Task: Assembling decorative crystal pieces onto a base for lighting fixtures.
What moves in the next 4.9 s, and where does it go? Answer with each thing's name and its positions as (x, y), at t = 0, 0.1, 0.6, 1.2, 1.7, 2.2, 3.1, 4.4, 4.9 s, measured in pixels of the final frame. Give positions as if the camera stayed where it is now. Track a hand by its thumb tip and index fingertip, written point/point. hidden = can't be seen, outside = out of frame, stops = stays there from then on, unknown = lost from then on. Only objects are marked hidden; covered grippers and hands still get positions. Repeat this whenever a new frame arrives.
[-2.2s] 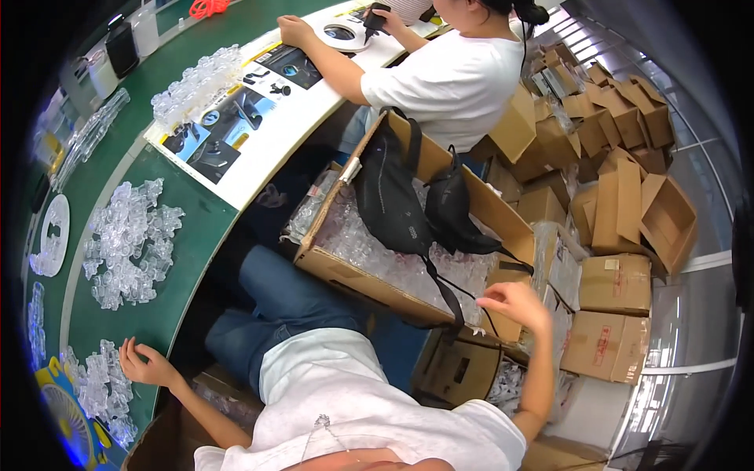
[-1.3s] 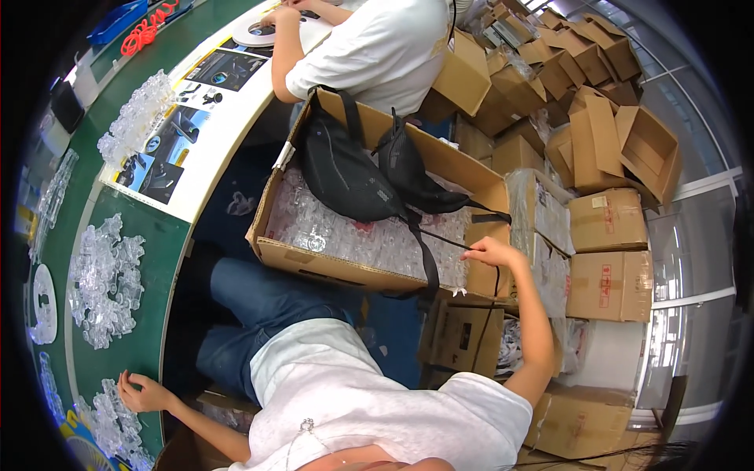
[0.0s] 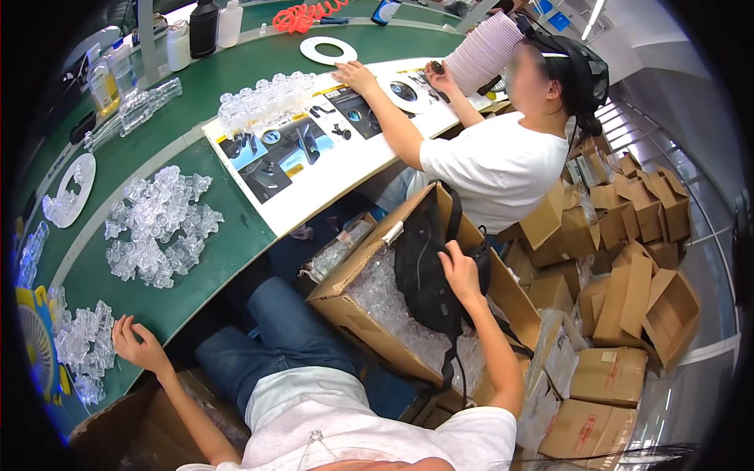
large black waist bag: (426, 271) (434, 273) (456, 287) (502, 268) (488, 362) (468, 370) hidden hidden hidden
bunch of clear crystal pieces: hidden hidden hidden hidden hidden hidden (459, 233) (214, 122) (206, 125)
left hand: (130, 325)/(127, 317) (130, 325)/(128, 317) (130, 325)/(127, 316) (130, 327)/(127, 318) (131, 327)/(128, 318) (137, 326)/(134, 319) (143, 329)/(139, 323) (146, 325)/(142, 321) (144, 322)/(141, 318)
right hand: (439, 254)/(446, 250) (451, 259)/(458, 255) (478, 271)/(483, 268) (550, 269)/(551, 268) (509, 348)/(516, 345) (413, 294)/(416, 259) (471, 224)/(461, 218) (202, 120)/(202, 100) (360, 71)/(358, 66)

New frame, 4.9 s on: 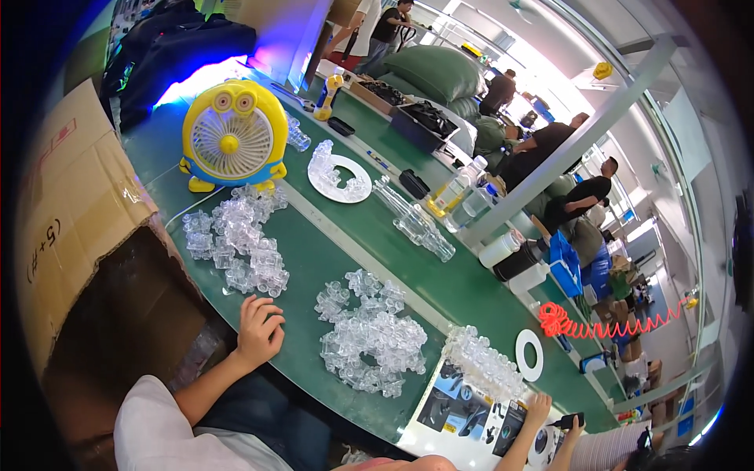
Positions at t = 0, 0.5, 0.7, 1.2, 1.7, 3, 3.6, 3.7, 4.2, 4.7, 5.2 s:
bunch of clear crystal pieces: hidden hidden hidden hidden hidden hidden hidden hidden outside (400, 405) (434, 404)
left hand: (276, 326)/(279, 324) (271, 325)/(274, 322) (269, 326)/(272, 323) (272, 326)/(275, 324) (274, 325)/(277, 322) (273, 327)/(276, 325) (271, 329)/(276, 326) (277, 328)/(281, 325) (287, 341)/(292, 331) (367, 419)/(382, 381) (398, 429)/(418, 408)

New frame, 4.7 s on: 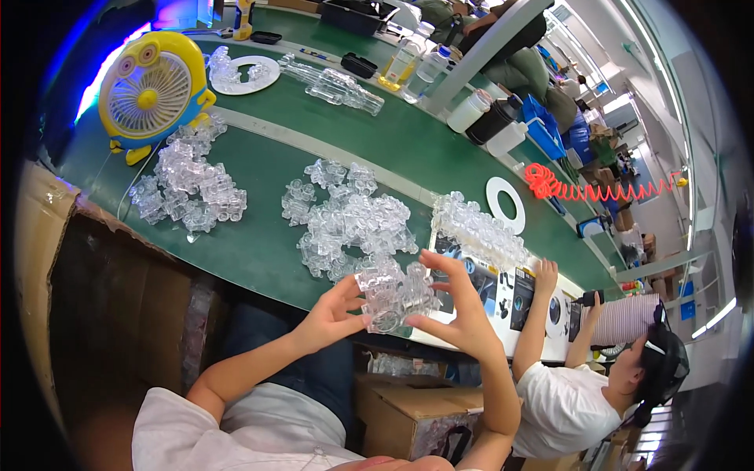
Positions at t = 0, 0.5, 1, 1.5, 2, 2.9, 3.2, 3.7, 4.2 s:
bunch of clear crystal pieces: (396, 294) (437, 287) (453, 261) stops
bunch of clear crystal pieces: hidden hidden hidden hidden hidden (393, 326) (496, 296) (459, 266) (459, 270)
left hand: (371, 320)/(377, 272) (408, 322)/(422, 294) (283, 320)/(294, 299) (271, 288)/(278, 269) (253, 285)/(261, 265) (378, 337)/(372, 288) (394, 350)/(400, 301) (366, 346)/(374, 303) (348, 346)/(362, 312)
right hand: (408, 330)/(424, 256) (426, 302)/(439, 281) (445, 277)/(456, 256) (463, 431)/(475, 425) (419, 442)/(443, 431) (390, 366)/(423, 305) (487, 319)/(525, 284) (453, 274)/(474, 250) (459, 414)/(460, 406)

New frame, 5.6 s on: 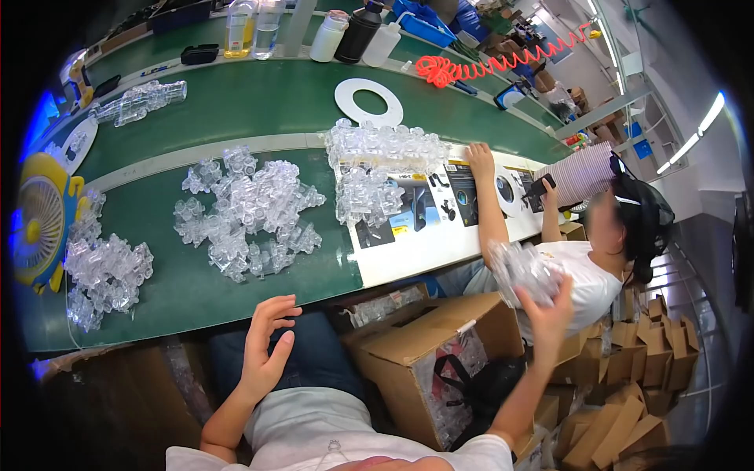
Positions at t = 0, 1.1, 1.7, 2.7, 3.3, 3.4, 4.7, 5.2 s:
bunch of clear crystal pieces: (525, 273) (409, 200) stops
left hand: (287, 335)/(288, 303) (269, 337)/(272, 308) (279, 351)/(286, 330) unknown
right hand: (517, 291)/(544, 275) (495, 324)/(495, 316) (481, 354)/(482, 336) (436, 199)/(447, 206) (409, 263)/(409, 253) (407, 259)/(407, 249) (385, 262)/(374, 233) (430, 419)/(436, 397)

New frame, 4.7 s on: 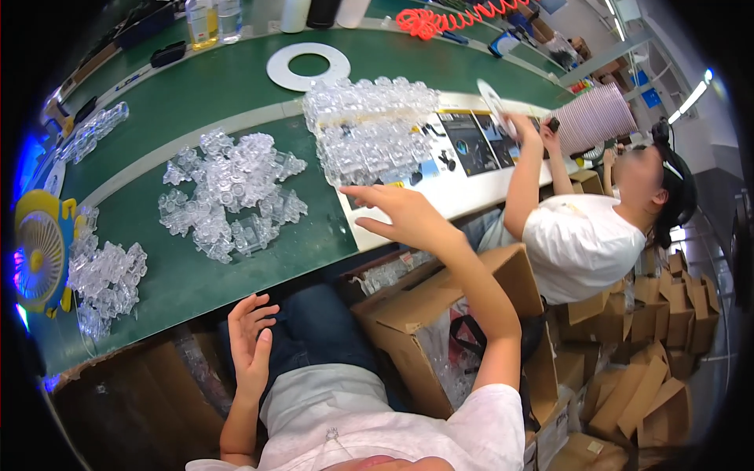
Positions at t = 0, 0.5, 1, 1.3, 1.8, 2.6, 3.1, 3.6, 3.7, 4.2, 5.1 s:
bunch of clear crystal pieces: hidden hidden hidden (508, 320) (469, 178) (436, 151) (427, 144) stops
left hand: (266, 331)/(252, 294) (255, 321)/(248, 286) (258, 328)/(251, 296) (257, 324)/(252, 293) (252, 327)/(244, 298) (265, 320)/(259, 291) (273, 319)/(267, 291) (269, 320)/(262, 292) (268, 321)/(260, 293) (252, 322)/(246, 295) (245, 321)/(241, 292)
right hand: (367, 221)/(349, 191) (445, 383)/(449, 359) (444, 372)/(450, 356) (523, 322)/(526, 307) (486, 190)/(490, 177) (440, 142)/(434, 126) (430, 151)/(431, 132) (438, 110)/(444, 93) (426, 105)/(434, 82) (443, 108)/(447, 81) (467, 355)/(467, 344)

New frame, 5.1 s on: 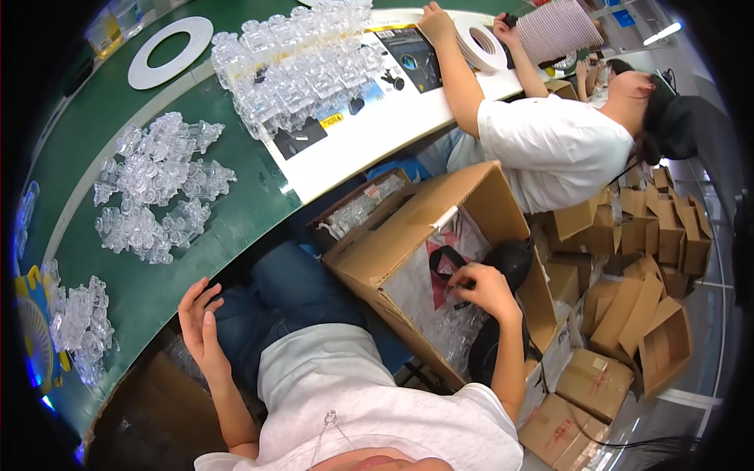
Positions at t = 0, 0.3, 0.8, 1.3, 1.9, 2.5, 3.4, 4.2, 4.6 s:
bunch of clear crystal pieces: hidden hidden (439, 319) (398, 259) (198, 266) (145, 50) (144, 75) (109, 98) (109, 98)
left hand: (209, 314)/(199, 284) (209, 308)/(200, 277) (197, 309)/(191, 280) (251, 293)/(269, 258) (207, 275)/(169, 242) (143, 294)/(110, 303) unknown
right hand: (457, 293)/(456, 281) (444, 345)/(439, 317) (436, 336)/(438, 312) (434, 298)/(423, 259) (258, 278)/(226, 216) (164, 48)/(163, 16) (159, 72)/(150, 51) (122, 155)/(93, 157) (128, 160)/(108, 173)

